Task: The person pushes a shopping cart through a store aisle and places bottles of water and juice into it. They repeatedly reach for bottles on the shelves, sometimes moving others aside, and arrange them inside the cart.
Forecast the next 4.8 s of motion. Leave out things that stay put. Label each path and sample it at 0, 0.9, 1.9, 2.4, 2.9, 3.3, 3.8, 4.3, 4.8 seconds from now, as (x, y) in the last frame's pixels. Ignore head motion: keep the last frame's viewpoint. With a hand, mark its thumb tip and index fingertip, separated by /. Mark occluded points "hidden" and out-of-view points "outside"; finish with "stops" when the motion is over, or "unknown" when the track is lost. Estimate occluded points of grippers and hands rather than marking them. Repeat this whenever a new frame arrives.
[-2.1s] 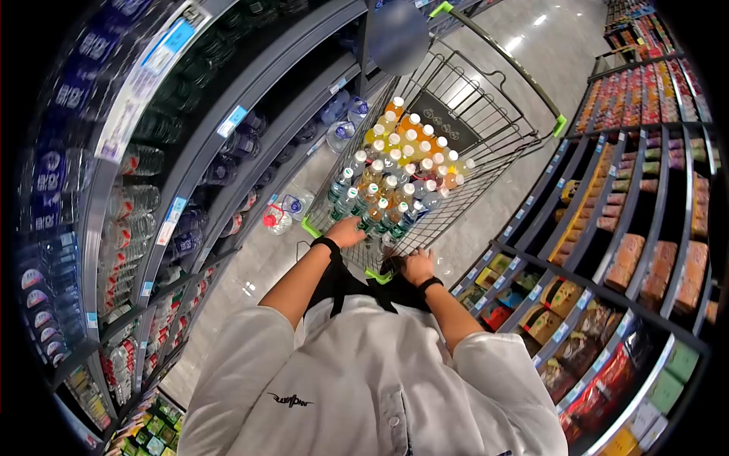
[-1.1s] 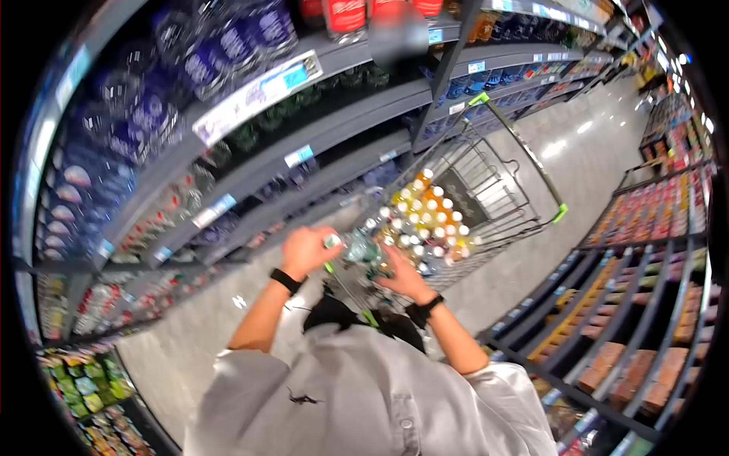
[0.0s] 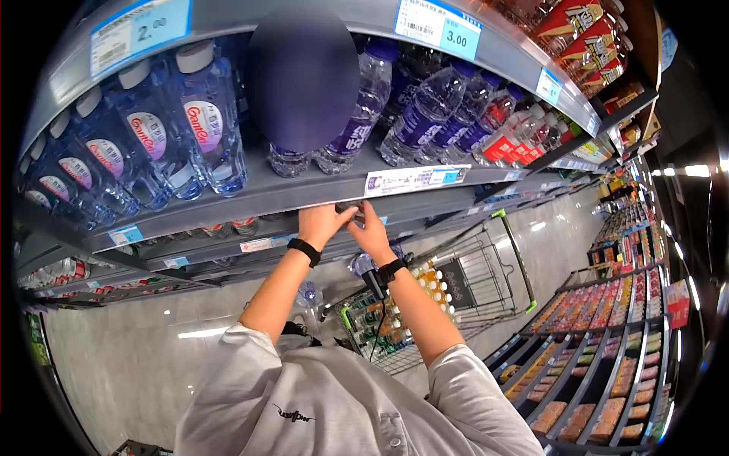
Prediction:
green-label water bottle: hidden hidden hidden (397, 336) (403, 346) (424, 313) (403, 224) (391, 199) (375, 198)
left hand: (354, 206)/(338, 190) (493, 419)/(517, 402) (432, 326)/(435, 324) (395, 347)/(391, 338) (397, 347)/(404, 330) (412, 327)/(418, 295) (385, 248)/(380, 212) (384, 233)/(370, 195) (383, 235)/(373, 201)
right hand: (348, 219)/(359, 199) (415, 392)/(412, 391) (412, 366)/(410, 362) (405, 331)/(412, 327) (409, 347)/(419, 341) (448, 311)/(457, 303) (396, 222)/(408, 212) (383, 188)/(387, 180) (380, 194)/(387, 182)

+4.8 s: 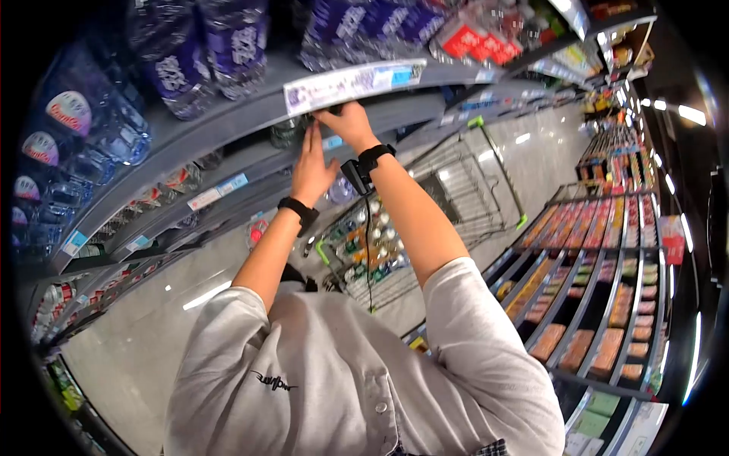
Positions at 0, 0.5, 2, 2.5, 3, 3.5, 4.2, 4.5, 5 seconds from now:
metal shopping cart with green corners: (416, 219) (416, 219) (416, 219) (416, 219) (416, 219) (416, 219) (414, 235) (423, 224) (423, 224)
green-label water bottle: (369, 260) (369, 260) (413, 259) (374, 155) (365, 108) (344, 112) hidden hidden hidden
left hand: (334, 156)/(315, 121) (372, 232)/(375, 218) (390, 273)/(403, 239) (356, 180)/(348, 144) (353, 143)/(337, 110) (354, 161)/(347, 133) (381, 246)/(377, 240) (400, 259)/(403, 255) (402, 263)/(403, 259)
right hand: (322, 111)/(331, 96) (387, 261)/(387, 262) (430, 257)/(429, 241) (370, 155)/(384, 138) (355, 100)/(367, 87) (348, 104)/(359, 88) (397, 276)/(394, 275) (395, 271)/(395, 270) (376, 271)/(383, 263)

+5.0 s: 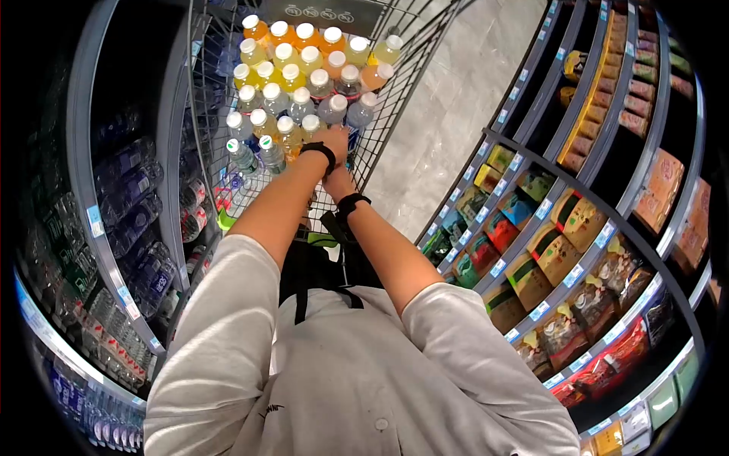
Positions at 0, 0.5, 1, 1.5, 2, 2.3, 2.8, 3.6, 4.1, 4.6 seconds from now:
metal shopping cart with green corners: (310, 80) (310, 80) (310, 80) (310, 80) (310, 80) (310, 80) (310, 80) (302, 80) (294, 64) (290, 50)
green-label water bottle: (343, 154) (330, 167) (264, 219) (136, 326) (96, 285) (43, 215) (43, 198) (58, 212) stops
left hand: (339, 142)/(342, 129) (334, 150)/(334, 145) (240, 251)/(228, 238) (112, 349)/(96, 326) (125, 307)/(92, 289) (104, 260)/(72, 240) (113, 241)/(82, 214) (251, 220)/(226, 207) (256, 236)/(254, 224) (243, 220)/(242, 208)
right hand: (319, 172)/(323, 152) (317, 185)/(335, 171) (282, 222)/(298, 182) (152, 350)/(138, 320) (101, 317)/(96, 282) (52, 239)/(39, 204) (51, 219)/(43, 190) (369, 185)/(364, 167) (381, 163)/(375, 153) (353, 173)/(354, 155)

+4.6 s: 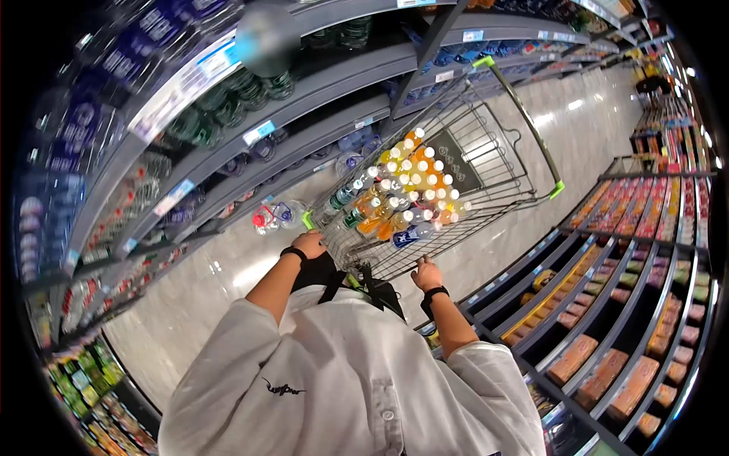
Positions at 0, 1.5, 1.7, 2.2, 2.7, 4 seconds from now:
green-label water bottle: (358, 213) (355, 227) (390, 204) (376, 108) (334, 70) hidden
left hand: (323, 245)/(323, 237) (351, 240)/(346, 213) (380, 229)/(379, 189) (346, 138)/(324, 111) (328, 106)/(303, 75) (339, 199)/(332, 194)
right hand: (414, 270)/(417, 261) (377, 223)/(379, 208) (409, 192)/(406, 177) (343, 104)/(362, 85) (307, 64)/(315, 51) (341, 182)/(342, 179)

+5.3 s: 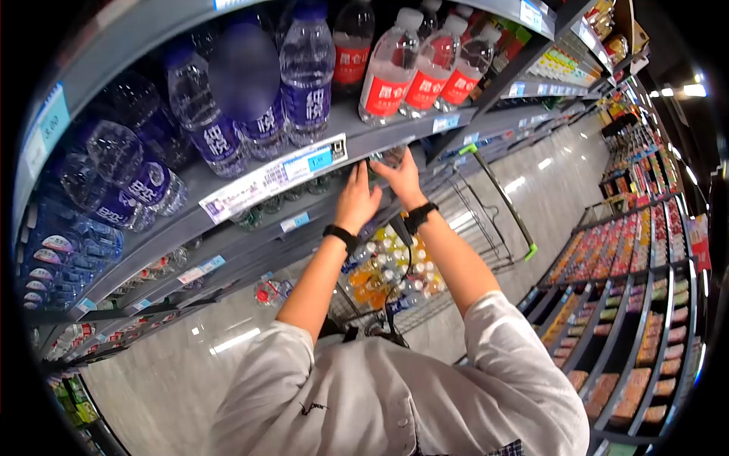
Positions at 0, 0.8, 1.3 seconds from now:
green-label water bottle: (386, 160) (367, 160) (367, 160)
left hand: (378, 185)/(360, 158) (361, 233)/(355, 213) (369, 328)/(366, 321)
right hand: (374, 159)/(389, 144) (403, 203)/(411, 191) (525, 255)/(531, 247)

